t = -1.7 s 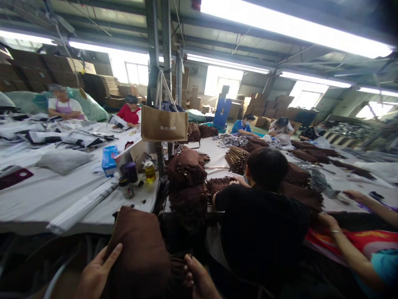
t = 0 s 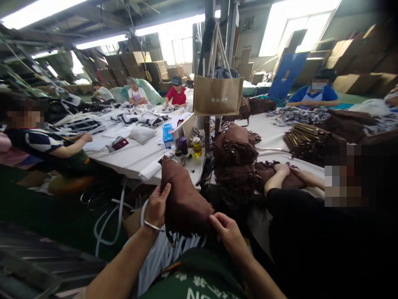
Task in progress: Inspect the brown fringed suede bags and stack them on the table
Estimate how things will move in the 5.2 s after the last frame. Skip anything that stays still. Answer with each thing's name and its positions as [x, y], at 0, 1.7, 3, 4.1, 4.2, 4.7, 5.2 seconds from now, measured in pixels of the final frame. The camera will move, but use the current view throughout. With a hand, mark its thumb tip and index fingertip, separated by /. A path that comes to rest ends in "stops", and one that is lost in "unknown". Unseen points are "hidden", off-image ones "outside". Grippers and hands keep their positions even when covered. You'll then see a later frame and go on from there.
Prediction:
brown fringed suede bag: [183, 203] [174, 206] [174, 188] [196, 158] [203, 156] [198, 151] [206, 160]
left hand: [170, 186]/[170, 180] [177, 197]/[177, 193] [172, 184]/[177, 182] [194, 147]/[190, 147] [199, 145]/[196, 146] [195, 140]/[192, 141] [201, 145]/[200, 146]
right hand: [214, 217]/[213, 224] [237, 208]/[238, 198] [199, 208]/[200, 198] [247, 189]/[238, 190] [244, 184]/[233, 183] [245, 192]/[244, 196] unknown

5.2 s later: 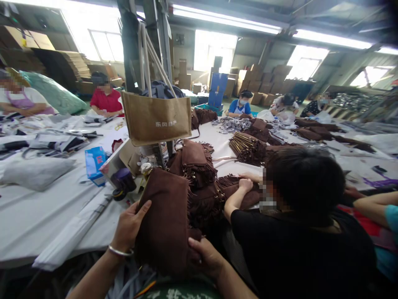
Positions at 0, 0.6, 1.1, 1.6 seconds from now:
brown fringed suede bag: [165, 223] [146, 210] [145, 214] [144, 202]
left hand: [152, 203]/[152, 198] [133, 195]/[132, 190] [126, 201]/[126, 197] [129, 190]/[127, 188]

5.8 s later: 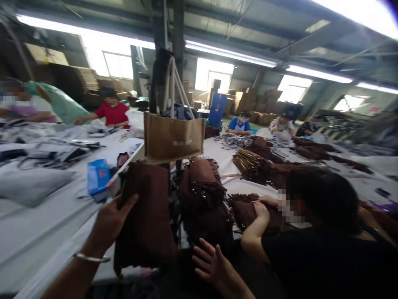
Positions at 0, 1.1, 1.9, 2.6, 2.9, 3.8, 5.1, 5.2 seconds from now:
brown fringed suede bag: hidden [99, 244] [228, 198] [228, 172] stops
brown fringed suede bag: [203, 174] [203, 174] [203, 174] [203, 174] [204, 171] [194, 202] outside outside
right hand: [218, 245]/[203, 241] [170, 254]/[168, 253] [239, 173]/[237, 167] [231, 174]/[231, 177] [223, 171]/[223, 170] [214, 196]/[211, 195] [145, 236]/[144, 226] [133, 238]/[128, 228]

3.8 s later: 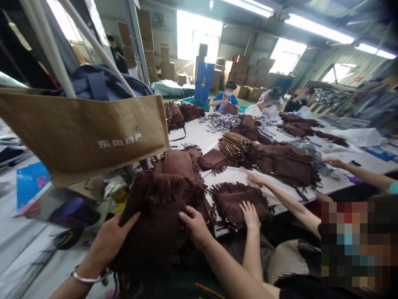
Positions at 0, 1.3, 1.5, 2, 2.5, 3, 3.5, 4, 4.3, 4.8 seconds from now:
brown fringed suede bag: [155, 223] hidden hidden outside [68, 288] outside outside hidden hidden hidden
right hand: [180, 215]/[179, 211] outside/[73, 279] outside outside [118, 276]/[117, 257] [147, 290]/outside unknown

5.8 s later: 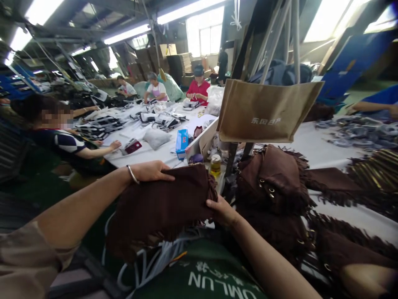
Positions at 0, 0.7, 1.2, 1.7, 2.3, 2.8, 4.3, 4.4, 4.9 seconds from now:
brown fringed suede bag: [165, 203] [165, 191] [183, 194] [184, 182] [177, 183] hidden [324, 178] stops
brown fringed suede bag: [281, 173] [281, 173] [281, 173] [281, 173] [281, 173] [281, 173] [290, 166] [291, 165] [331, 184]
left hand: [174, 181]/[174, 183] [163, 170]/[164, 173] [172, 176]/[172, 176] [172, 169]/[171, 168] [164, 170]/[163, 171] unknown
right hand: [212, 205]/[204, 192] [235, 211]/[224, 206] [244, 220]/[244, 219] [208, 205]/[203, 204] [206, 198]/[204, 191] [256, 218]/[254, 201] [294, 175]/[296, 170] [294, 176]/[295, 170] [341, 190]/[329, 183]

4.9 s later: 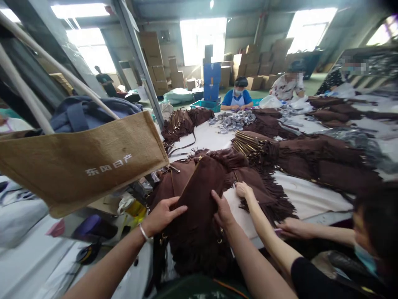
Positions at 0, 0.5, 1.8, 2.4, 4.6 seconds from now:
brown fringed suede bag: [199, 199] [161, 266] outside hidden hidden
left hand: [188, 205]/[191, 198] [146, 240]/[153, 228] outside unknown
right hand: [212, 193]/[209, 186] [222, 275]/[218, 259] outside outside outside/[167, 298]

